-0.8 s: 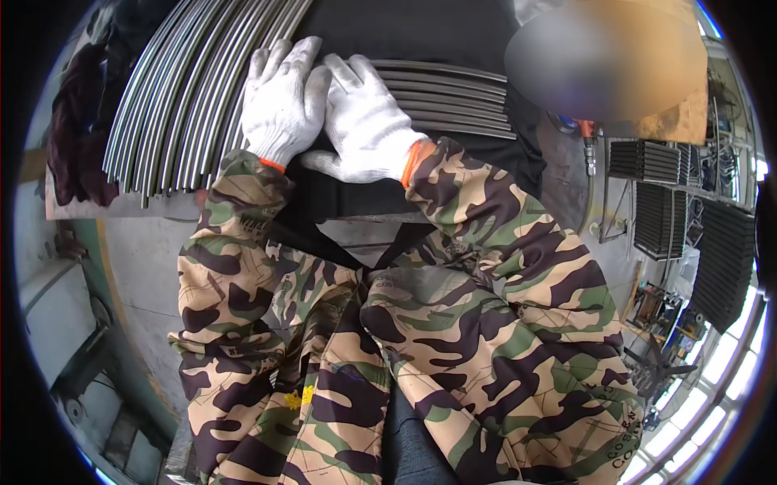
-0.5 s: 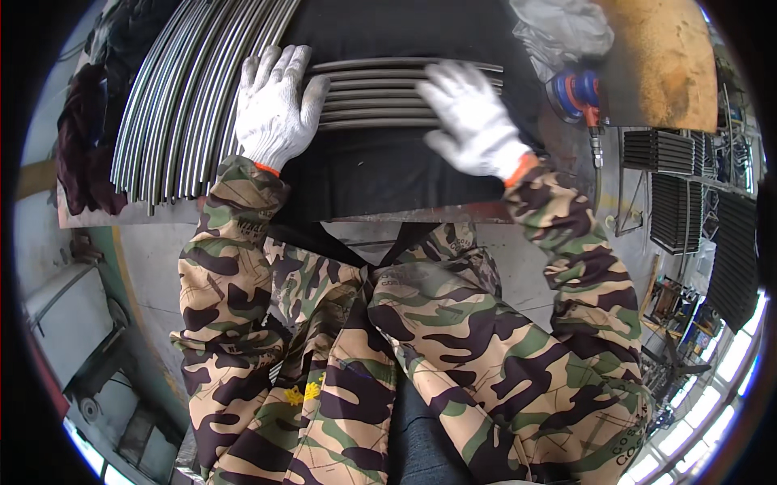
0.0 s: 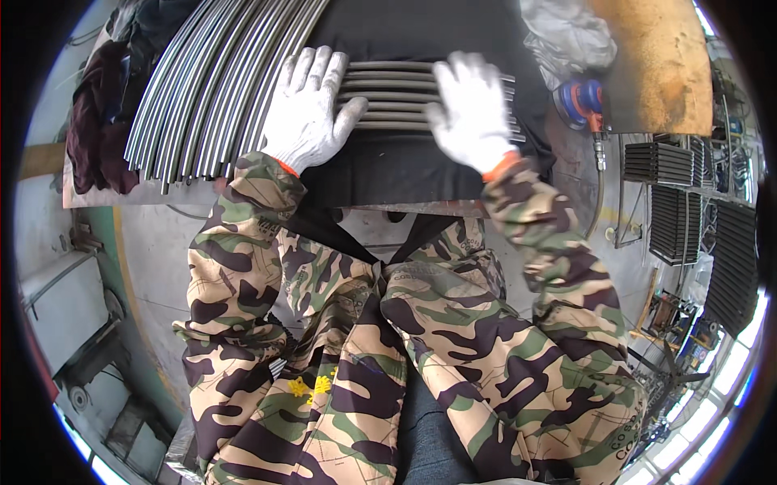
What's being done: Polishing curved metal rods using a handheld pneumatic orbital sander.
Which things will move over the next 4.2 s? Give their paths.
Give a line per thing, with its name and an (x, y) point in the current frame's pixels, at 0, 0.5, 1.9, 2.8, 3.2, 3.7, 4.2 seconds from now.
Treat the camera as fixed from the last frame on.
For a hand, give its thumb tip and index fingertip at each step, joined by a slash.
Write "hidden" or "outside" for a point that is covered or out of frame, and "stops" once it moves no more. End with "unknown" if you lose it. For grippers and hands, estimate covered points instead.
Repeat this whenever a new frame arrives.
dark gray scouring pad: hidden hidden hidden (533, 126) (532, 137) (501, 120) (480, 106)
left hand: (352, 98)/(339, 52) (356, 110)/(330, 60) (342, 115)/(323, 68) (348, 85)/(332, 49) (351, 87)/(331, 52) unknown
right hand: (438, 98)/(451, 61) (420, 112)/(431, 58) (517, 114)/(522, 89) (529, 143)/(540, 104) (535, 137)/(548, 106) (504, 96)/(512, 74) (467, 82)/(484, 71)

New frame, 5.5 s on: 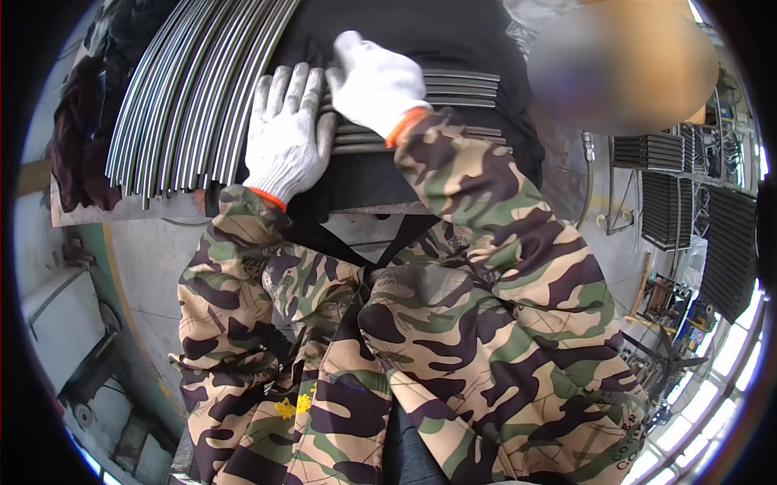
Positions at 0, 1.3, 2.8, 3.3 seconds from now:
small bunch of curved metal rods: (386, 112) (389, 95) (399, 105) (380, 100)
crumpled white rag: (534, 15) (534, 15) (555, 31) outside
left hand: (327, 111)/(320, 68) (330, 80)/(314, 46) (357, 140)/(331, 67) (333, 142)/(298, 78)
right hand: (350, 67)/(366, 53) (529, 113)/(540, 102) (564, 39)/(568, 37) outside

